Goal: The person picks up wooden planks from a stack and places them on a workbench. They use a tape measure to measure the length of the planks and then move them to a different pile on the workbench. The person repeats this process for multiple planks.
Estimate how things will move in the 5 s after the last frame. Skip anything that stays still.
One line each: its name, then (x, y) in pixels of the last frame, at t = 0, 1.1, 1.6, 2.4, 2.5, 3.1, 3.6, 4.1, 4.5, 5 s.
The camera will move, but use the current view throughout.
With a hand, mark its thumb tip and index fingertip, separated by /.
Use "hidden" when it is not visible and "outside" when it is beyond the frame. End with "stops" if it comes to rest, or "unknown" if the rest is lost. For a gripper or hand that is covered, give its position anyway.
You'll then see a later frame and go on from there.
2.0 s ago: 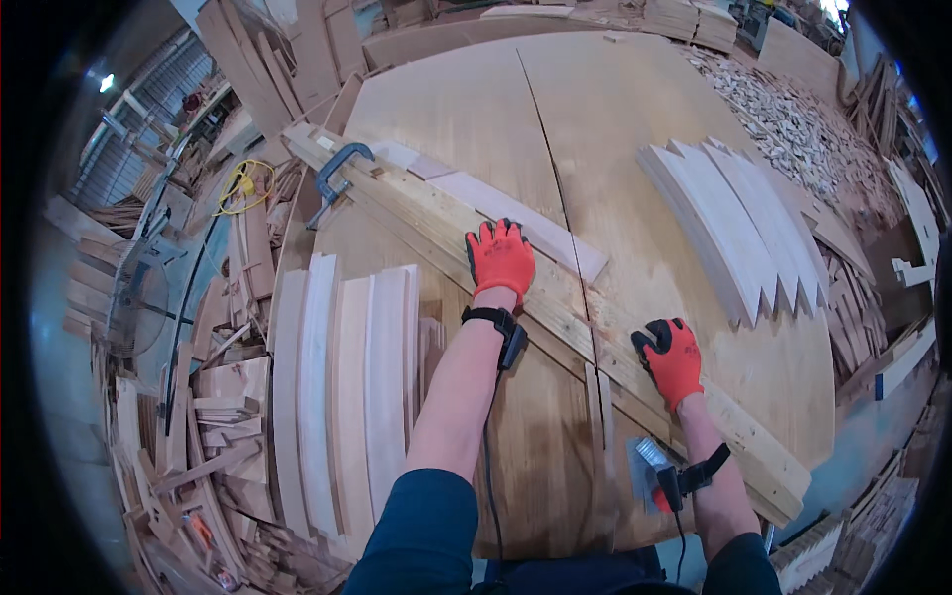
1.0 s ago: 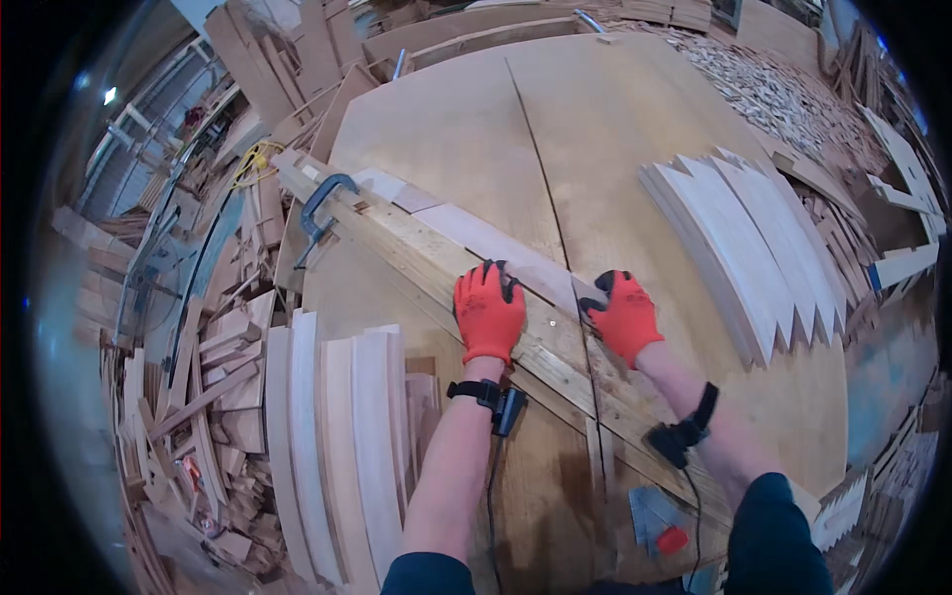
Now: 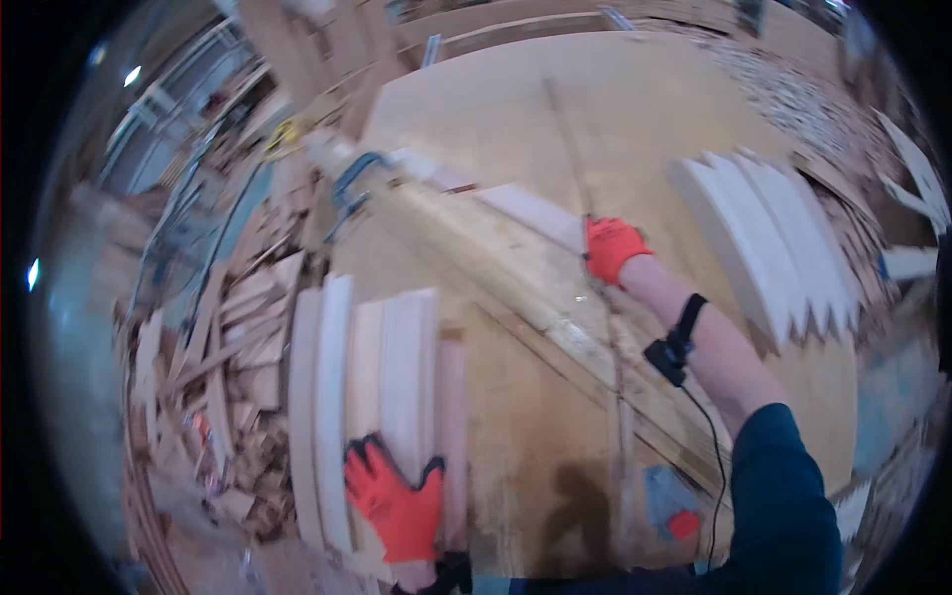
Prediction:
pale mitered wooden plank: (547, 217) (748, 246) (747, 255) stops
pale wooden plank: (403, 409) (474, 351) (616, 369) (698, 359) (694, 370) (668, 419) stops
red tape measure: (683, 524) (683, 524) (683, 524) (683, 524) (683, 524) (663, 531) (650, 534) (607, 535) (694, 514) (807, 486)
left hand: (433, 466)/(365, 442) (455, 471)/(433, 427) (667, 421)/(687, 388) (533, 390)/(514, 362) (529, 400)/(511, 374) (486, 438)/(499, 427) (612, 528)/(625, 508) (589, 538)/(597, 518) (527, 456)/(535, 458) (503, 364)/(509, 359)
right hand: (587, 262)/(594, 231) (751, 313)/(772, 275) (693, 439)/(705, 378) (731, 422)/(749, 381) (729, 439)/(749, 396) (666, 546)/(676, 511) (646, 540)/(656, 506) (609, 542)/(618, 513) (697, 489)/(715, 474) (791, 469)/(799, 477)

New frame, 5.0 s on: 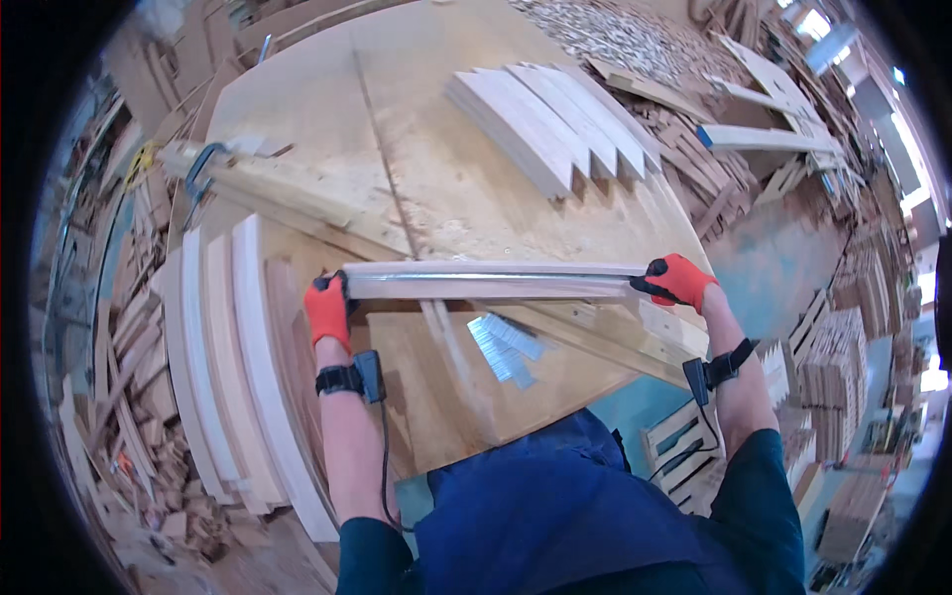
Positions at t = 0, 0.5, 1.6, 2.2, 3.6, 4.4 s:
pale wooden plank: (494, 280) (494, 280) (494, 280) (505, 274) (485, 208) (459, 143)
red tape measure: (662, 286) (691, 295) (582, 378) (531, 383) stops
left hand: (338, 274)/(343, 272) (303, 291)/(307, 284) (320, 299)/(326, 295) (356, 289)/(358, 276) (350, 307)/(327, 292) (326, 210)/(309, 199)
right hand: (641, 286)/(658, 295) (674, 291)/(689, 300) (569, 371)/(567, 380) (531, 368)/(535, 333) (483, 218)/(482, 200) (444, 149)/(450, 129)

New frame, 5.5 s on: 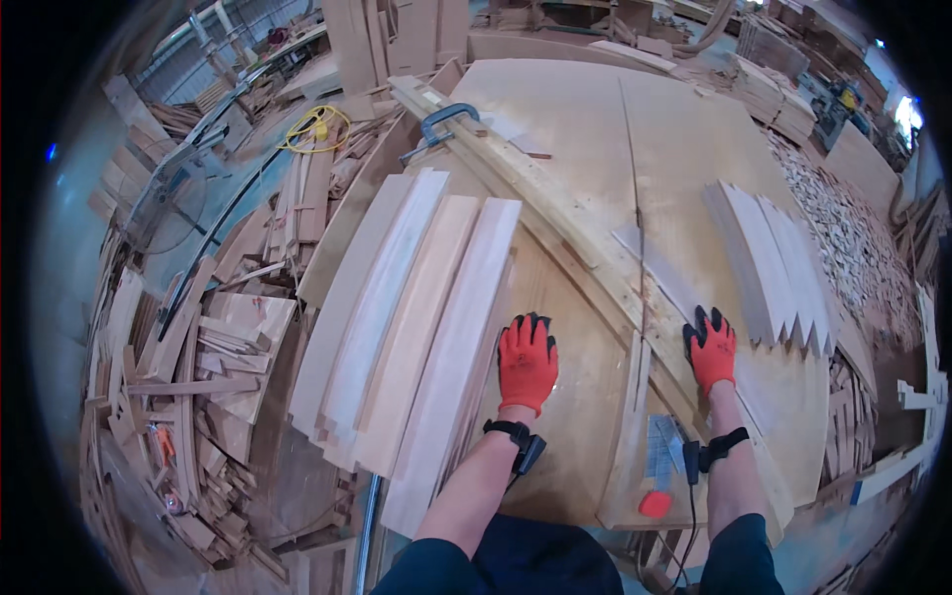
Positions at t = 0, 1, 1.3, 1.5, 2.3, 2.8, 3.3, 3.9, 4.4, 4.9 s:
pale wooden plank: (693, 320) (690, 462) (689, 492) (689, 501) (669, 536) (617, 463) (583, 433) (589, 436) (589, 440) (588, 425)
small triangular wood offcut: (628, 239) (628, 239) (628, 239) (628, 239) (717, 427) hidden hidden hidden hidden hidden
left hand: (552, 345)/(542, 321) (506, 511)/(496, 490) (509, 529)/(501, 513) (591, 485)/(574, 451) (741, 591)/(771, 563) (556, 495)/(553, 464) (567, 466)/(562, 433) (565, 467)/(565, 434) (564, 461)/(563, 430) (563, 452)/(565, 421)
right hand: (692, 339)/(706, 317) (675, 467)/(695, 452) (665, 516)/(693, 493) (676, 575)/(712, 551) outside (649, 557)/(683, 526) (640, 542)/(658, 508) (646, 545)/(656, 516) (635, 553)/(663, 523) (615, 547)/(640, 530)

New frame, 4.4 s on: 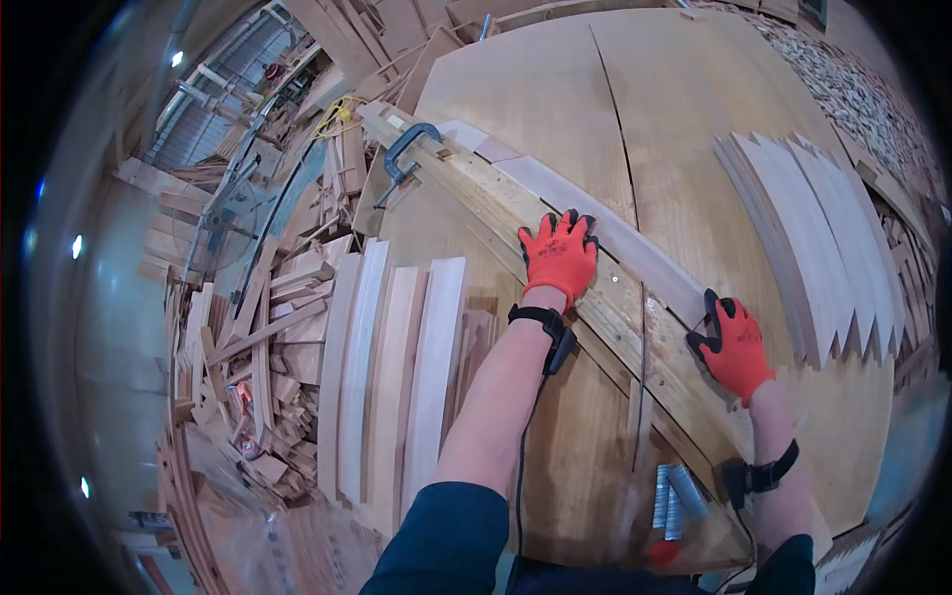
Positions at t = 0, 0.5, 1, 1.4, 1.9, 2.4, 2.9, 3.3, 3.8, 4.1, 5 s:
pale wooden plank: (613, 235) (602, 231) (603, 243) (602, 245) (595, 264) (592, 269) (562, 225) (566, 218) (556, 200) (598, 207) (829, 297)
short wood offcut: hidden hidden hidden hidden (652, 315) (647, 319) (658, 312) (790, 303) hidden hidden hidden
pale wooden plank: (433, 375) (433, 375) (433, 375) (433, 375) (433, 375) (433, 375) (433, 375) (433, 375) (433, 375) (433, 375) (411, 369)
left hand: (588, 245)/(580, 220) (587, 240)/(581, 215) (588, 244)/(585, 218) (588, 249)/(585, 223) (583, 258)/(577, 231) (578, 261)/(570, 235) (574, 258)/(563, 235) (578, 250)/(569, 233) (585, 257)/(576, 241) (589, 255)/(582, 239) (427, 413)/(377, 370)
right hand: (698, 343)/(715, 299) (676, 344)/(697, 319) (663, 354)/(686, 329) (661, 358)/(686, 337) (647, 363)/(677, 343) (649, 371)/(678, 350) (675, 352)/(695, 345) (772, 324)/(765, 302) (609, 263)/(621, 223) (645, 279)/(657, 235) (822, 367)/(838, 336)

